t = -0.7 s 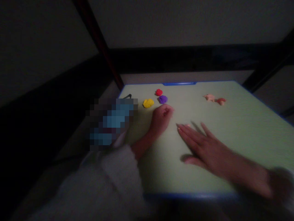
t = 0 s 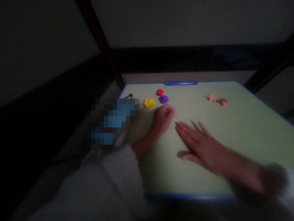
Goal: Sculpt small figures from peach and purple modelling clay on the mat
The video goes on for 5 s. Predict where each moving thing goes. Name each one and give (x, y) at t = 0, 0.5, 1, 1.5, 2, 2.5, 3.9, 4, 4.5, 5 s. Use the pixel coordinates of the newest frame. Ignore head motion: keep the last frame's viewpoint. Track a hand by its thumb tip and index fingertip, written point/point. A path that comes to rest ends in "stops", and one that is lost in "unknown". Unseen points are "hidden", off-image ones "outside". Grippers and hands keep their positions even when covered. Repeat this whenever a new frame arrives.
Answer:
peach clay stick: hidden (185, 130) (183, 127) (191, 121) (194, 120) (188, 101) (183, 104) stops
left hand: (173, 111)/(174, 113) (176, 115)/(177, 117) (187, 134)/(186, 129) (190, 124)/(192, 128) (193, 127)/(193, 132) (172, 109)/(173, 111) stops
right hand: (181, 159)/(176, 130) (194, 118)/(188, 117) (190, 127)/(190, 128) (193, 124)/(189, 119) (195, 119)/(196, 120) (187, 101)/(188, 101) (181, 107)/(184, 107) stops

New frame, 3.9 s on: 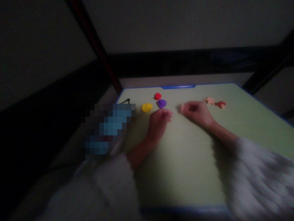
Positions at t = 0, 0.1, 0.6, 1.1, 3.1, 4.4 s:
left hand: (170, 114)/(171, 116) (170, 114)/(171, 116) (171, 114)/(171, 116) (170, 115)/(171, 116) (163, 109)/(181, 110) unknown
right hand: (180, 111)/(182, 111) (180, 111)/(182, 110) (180, 111)/(183, 112) (179, 113)/(182, 112) (172, 142)/(161, 128) (165, 176)/(150, 136)

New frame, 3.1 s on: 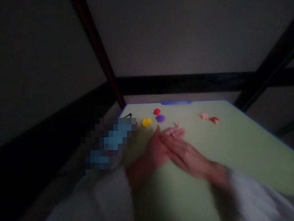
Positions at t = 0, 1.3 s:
right hand: (170, 156)/(160, 142) (162, 192)/(150, 150)

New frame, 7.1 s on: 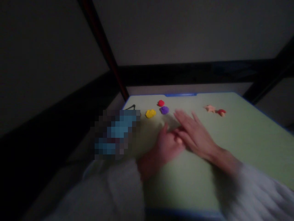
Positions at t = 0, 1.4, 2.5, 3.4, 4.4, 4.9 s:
round peach clay piece: hidden (181, 129) (189, 129) hidden (185, 133) (191, 136)
right hand: (177, 133)/(173, 115) (179, 130)/(178, 130) (203, 114)/(179, 116) (199, 130)/(177, 116) (192, 139)/(176, 118) (209, 115)/(185, 108)

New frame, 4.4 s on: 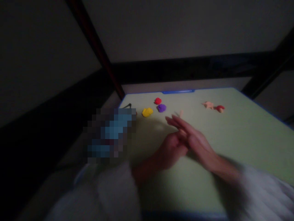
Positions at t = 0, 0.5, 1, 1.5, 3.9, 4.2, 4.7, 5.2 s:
round peach clay piece: (182, 132) (189, 135) hidden hidden hidden hidden (192, 128) (188, 128)
left hand: (188, 147)/(184, 149) (193, 152)/(185, 152) (186, 143)/(189, 144) (180, 136)/(180, 136) unknown
right hand: (189, 138)/(173, 117) (207, 113)/(181, 106) (177, 151)/(167, 127) (196, 134)/(180, 110) (177, 143)/(164, 130) (194, 124)/(171, 118) (199, 107)/(172, 115) (185, 126)/(164, 130)

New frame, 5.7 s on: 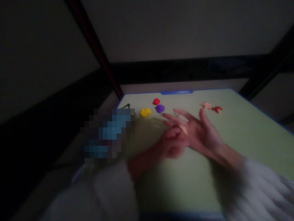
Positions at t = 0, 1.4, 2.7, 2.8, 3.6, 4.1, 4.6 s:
round peach clay piece: (183, 129) hidden (182, 136) (183, 136) (187, 132) (180, 132) (184, 121)
left hand: (191, 144)/(178, 141) (182, 146)/(183, 149) (181, 139)/(183, 139) (181, 140)/(183, 141) unknown
right hand: (199, 107)/(172, 110) (181, 123)/(172, 138) (177, 128)/(171, 141) (178, 126)/(169, 139) (190, 115)/(179, 138) (180, 141)/(170, 129) (187, 117)/(177, 116)

